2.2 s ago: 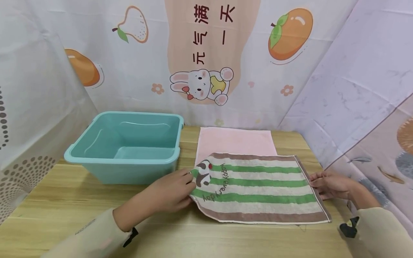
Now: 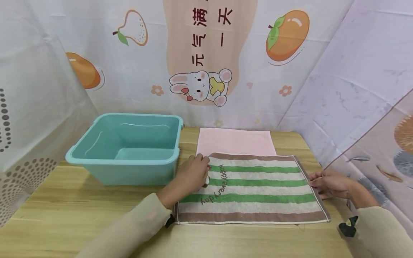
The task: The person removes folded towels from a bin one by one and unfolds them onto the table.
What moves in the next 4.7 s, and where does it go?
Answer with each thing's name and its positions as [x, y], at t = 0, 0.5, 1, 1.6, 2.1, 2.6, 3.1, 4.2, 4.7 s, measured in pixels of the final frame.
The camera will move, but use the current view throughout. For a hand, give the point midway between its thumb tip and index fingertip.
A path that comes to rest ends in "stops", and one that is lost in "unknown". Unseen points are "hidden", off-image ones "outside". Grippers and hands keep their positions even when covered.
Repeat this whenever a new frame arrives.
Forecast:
left hand: [206, 170] [200, 168] [215, 177] [210, 176] [211, 176] [211, 177] [211, 174] [231, 205] [224, 195]

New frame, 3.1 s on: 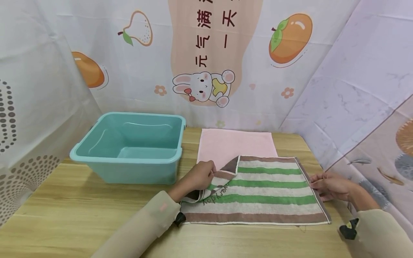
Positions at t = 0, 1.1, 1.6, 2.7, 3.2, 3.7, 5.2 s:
left hand: [213, 174] [233, 206] [226, 195] [198, 151] [194, 152] [194, 151] [191, 152]

